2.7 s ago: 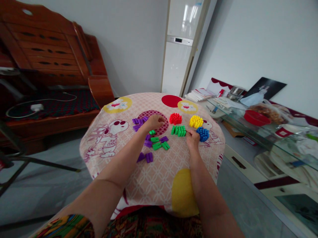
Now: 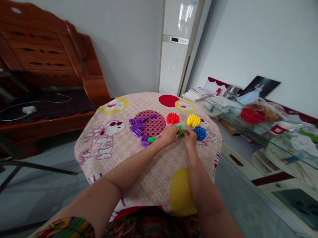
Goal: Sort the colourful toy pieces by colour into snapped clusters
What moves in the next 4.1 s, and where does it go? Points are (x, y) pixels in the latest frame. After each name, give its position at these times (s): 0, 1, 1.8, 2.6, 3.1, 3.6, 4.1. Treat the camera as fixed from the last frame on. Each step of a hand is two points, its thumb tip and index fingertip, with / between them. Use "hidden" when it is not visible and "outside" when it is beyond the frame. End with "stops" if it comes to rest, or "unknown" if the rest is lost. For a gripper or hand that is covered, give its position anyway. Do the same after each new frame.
green toy piece: (154, 146) (154, 146) (154, 146) (171, 122) (174, 125) hidden hidden
left hand: (177, 135)/(178, 135) (150, 135)/(152, 136) (164, 131)/(166, 130) (169, 122)/(169, 122) (173, 124)/(172, 127) (172, 124)/(173, 127) (152, 124)/(155, 121)

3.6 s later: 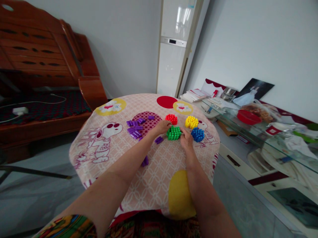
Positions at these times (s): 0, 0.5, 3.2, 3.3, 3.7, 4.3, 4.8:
purple toy piece: hidden hidden hidden hidden (148, 141) (190, 147) (189, 144)
left hand: (170, 126)/(171, 129) (150, 126)/(153, 123) (128, 132)/(131, 131) (127, 132)/(131, 131) (128, 133)/(131, 131) (128, 132)/(131, 130) (152, 154)/(156, 147)
right hand: (182, 136)/(178, 128) (184, 138)/(183, 132) (142, 147)/(140, 141) (138, 146)/(138, 142) (149, 140)/(146, 139) (187, 147)/(188, 142) (188, 145)/(188, 143)

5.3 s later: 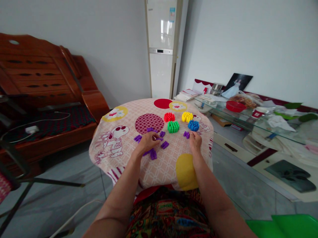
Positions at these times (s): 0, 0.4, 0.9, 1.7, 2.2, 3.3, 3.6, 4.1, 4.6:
purple toy piece: (155, 138) (160, 140) (169, 138) (185, 135) (185, 135) hidden hidden hidden hidden
purple toy piece: hidden hidden hidden hidden hidden (148, 143) (148, 143) (151, 143) (167, 135)
left hand: (159, 142)/(160, 139) (161, 144)/(162, 142) (171, 142)/(171, 138) (189, 139)/(186, 134) (188, 141)/(186, 133) (141, 151)/(144, 150) (144, 147)/(147, 143) (148, 145)/(152, 142) (171, 140)/(170, 137)

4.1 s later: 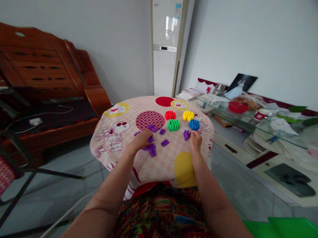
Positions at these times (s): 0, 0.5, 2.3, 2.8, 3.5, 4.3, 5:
purple toy piece: (151, 139) (167, 133) (184, 135) hidden hidden hidden hidden
purple toy piece: (151, 126) (151, 126) (157, 122) (179, 131) (181, 132) hidden hidden
left hand: (148, 142)/(152, 139) (170, 138)/(170, 134) (162, 123)/(161, 121) (180, 135)/(181, 131) (179, 134)/(180, 130) (150, 129)/(151, 128) (147, 140)/(147, 138)

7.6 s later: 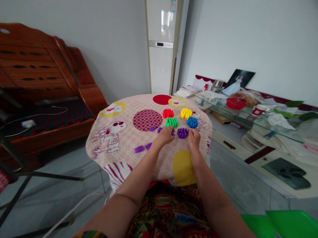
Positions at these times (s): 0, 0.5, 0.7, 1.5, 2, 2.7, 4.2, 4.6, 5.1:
purple toy piece: (153, 129) (153, 129) (153, 129) (154, 128) (158, 126) (179, 131) hidden hidden hidden
purple toy piece: (163, 141) (163, 141) (163, 141) (163, 141) (163, 141) hidden (169, 134) (179, 135) (180, 141)
left hand: (172, 136)/(174, 132) (173, 134)/(175, 130) (174, 134)/(177, 128) (154, 130)/(154, 126) (158, 129)/(160, 126) (179, 132)/(180, 129) (170, 138)/(172, 136) (180, 139)/(182, 136) (179, 140)/(181, 140)
right hand: (191, 132)/(187, 129) (191, 132)/(187, 129) (191, 132)/(187, 130) (191, 132)/(187, 130) (191, 132)/(186, 130) (182, 132)/(180, 135) (192, 135)/(191, 140) stops

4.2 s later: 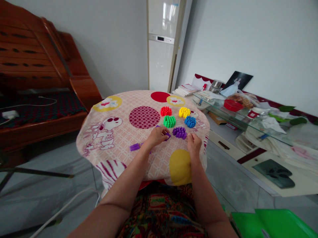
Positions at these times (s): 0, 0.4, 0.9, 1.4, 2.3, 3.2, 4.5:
purple toy piece: (166, 133) (176, 135) (177, 140) (175, 136) hidden hidden hidden
purple toy piece: (145, 144) (145, 144) (145, 144) (145, 144) hidden (173, 136) hidden
left hand: (167, 137)/(169, 135) (177, 138)/(179, 136) (177, 140)/(178, 139) (175, 140)/(176, 138) (153, 138)/(153, 135) (173, 133)/(171, 137) (160, 129)/(162, 128)

